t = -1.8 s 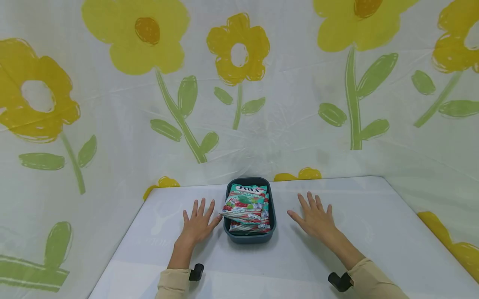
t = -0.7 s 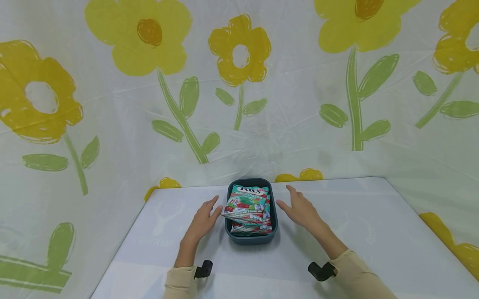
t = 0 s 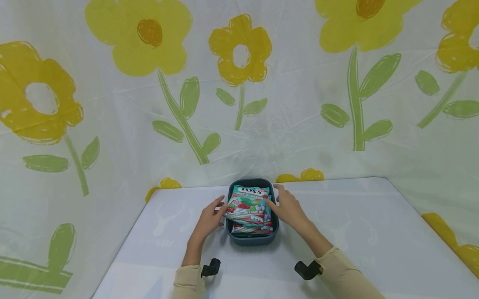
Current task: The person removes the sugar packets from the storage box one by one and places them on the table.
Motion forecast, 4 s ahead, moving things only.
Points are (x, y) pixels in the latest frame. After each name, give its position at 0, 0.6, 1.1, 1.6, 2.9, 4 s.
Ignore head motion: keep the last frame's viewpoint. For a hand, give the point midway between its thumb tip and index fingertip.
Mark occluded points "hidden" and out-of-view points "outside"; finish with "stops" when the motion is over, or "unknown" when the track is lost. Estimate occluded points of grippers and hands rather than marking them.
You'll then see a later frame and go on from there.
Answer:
teal Fox's candy packet: (248, 203) (247, 204) (247, 202) (246, 200) (263, 195) (286, 192)
right hand: (269, 194) (257, 197) (254, 195) (251, 192) (270, 188) (295, 185)

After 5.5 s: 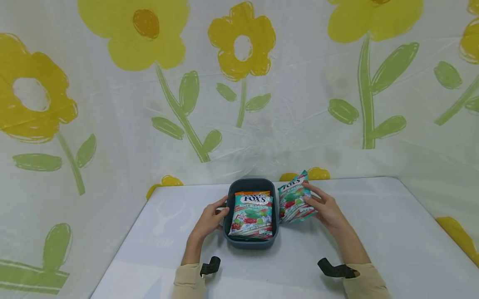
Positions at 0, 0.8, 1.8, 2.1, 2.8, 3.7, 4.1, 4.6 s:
right hand: (303, 191) (301, 191) (306, 198) (307, 202) (305, 206) (304, 216) (302, 213) (293, 212)

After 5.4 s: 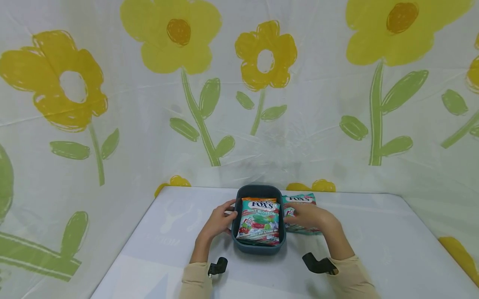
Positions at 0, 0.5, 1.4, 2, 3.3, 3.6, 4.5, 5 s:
right hand: (283, 216) (271, 211) (260, 216) (260, 214) (257, 206) (253, 205) stops

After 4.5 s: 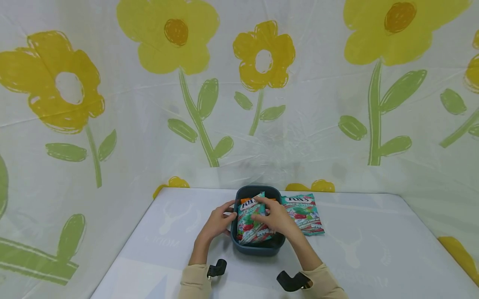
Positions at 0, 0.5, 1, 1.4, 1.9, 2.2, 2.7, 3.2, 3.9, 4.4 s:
teal Fox's candy packet: (255, 219) (255, 219) (255, 219) (255, 219) (258, 218) (261, 219) (268, 220) (275, 220) (287, 214) (296, 211)
right hand: (252, 208) (253, 208) (254, 209) (256, 209) (261, 208) (265, 209) (273, 209) (282, 208) (295, 204) (305, 201)

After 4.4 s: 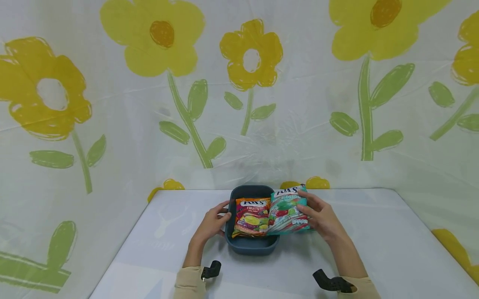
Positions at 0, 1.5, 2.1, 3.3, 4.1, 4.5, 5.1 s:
teal Fox's candy packet: (289, 209) (314, 206) (322, 207) (328, 209) stops
right hand: (298, 199) (325, 195) (335, 197) (343, 200) (338, 203) (334, 208) (335, 211)

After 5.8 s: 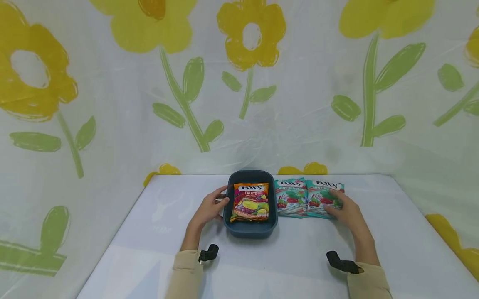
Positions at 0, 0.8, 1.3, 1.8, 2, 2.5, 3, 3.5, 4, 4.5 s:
right hand: (328, 200) (325, 204) (319, 203) (307, 199) (301, 197) (280, 195) (265, 194) (254, 193) (249, 197) (250, 198)

